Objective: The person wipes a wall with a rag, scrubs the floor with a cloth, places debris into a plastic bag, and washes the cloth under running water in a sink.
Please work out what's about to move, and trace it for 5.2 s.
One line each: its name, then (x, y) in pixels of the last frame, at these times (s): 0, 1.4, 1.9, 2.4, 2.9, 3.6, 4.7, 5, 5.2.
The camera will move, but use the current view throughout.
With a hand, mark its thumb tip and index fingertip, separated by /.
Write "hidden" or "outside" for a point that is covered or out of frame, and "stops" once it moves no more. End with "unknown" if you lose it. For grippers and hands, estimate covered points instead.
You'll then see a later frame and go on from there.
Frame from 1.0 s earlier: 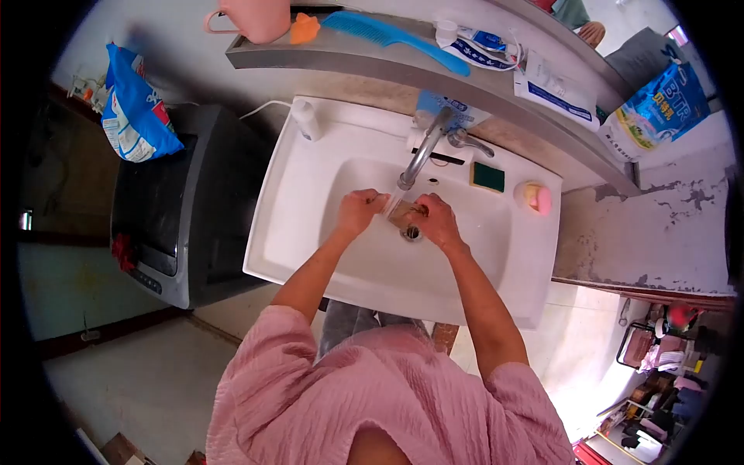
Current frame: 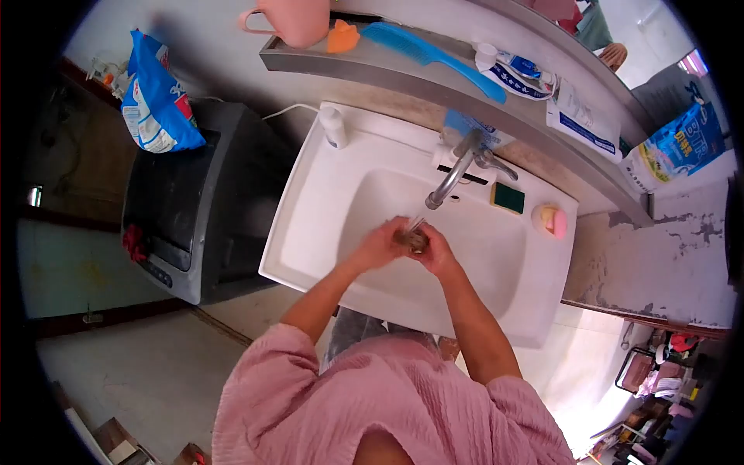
small brown cloth: (412, 239) (408, 250) (413, 222) (404, 239) (405, 239) (408, 243) (414, 249) (426, 247) (432, 237)
chrome faucet lever: (499, 165) (499, 165) (499, 165) (499, 165) (499, 165) (485, 169) stops
left hand: (401, 239)/(401, 219) (412, 225)/(407, 224) (404, 235)/(401, 227) (400, 215)/(397, 214) (406, 223)/(407, 220) (420, 215)/(413, 228) (408, 236)/(409, 234) (417, 239)/(418, 236) (425, 242)/(427, 228)
right hand: (423, 225)/(414, 223) (414, 217)/(408, 223) (432, 216)/(430, 210) (411, 224)/(403, 226) (436, 225)/(437, 211) (479, 184)/(488, 192) (420, 253)/(423, 249) (434, 253)/(433, 246) (443, 244)/(442, 235)

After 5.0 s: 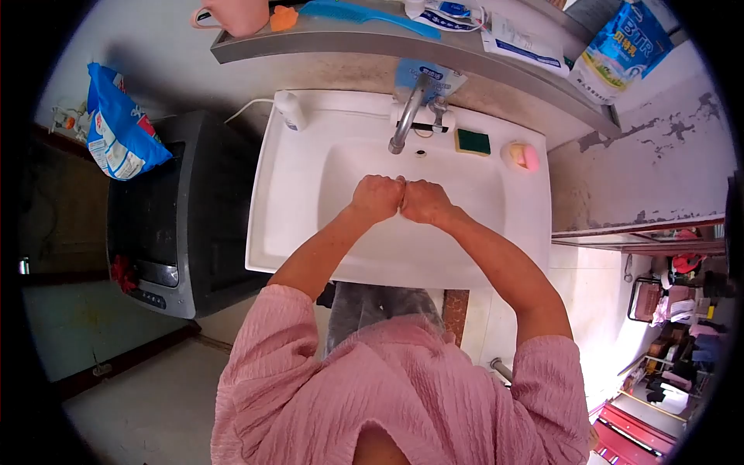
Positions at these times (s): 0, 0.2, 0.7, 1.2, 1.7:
small brown cloth: (401, 200) (404, 187) (482, 252) (587, 333) (618, 329)
left hand: (390, 194)/(392, 191) (399, 193)/(398, 180) (500, 246)/(483, 238) (578, 326)/(585, 320) (619, 318)/(625, 308)
right hand: (410, 203)/(409, 197) (417, 191)/(414, 183) (471, 276)/(481, 250) (597, 336)/(593, 336) (622, 329)/(621, 332)

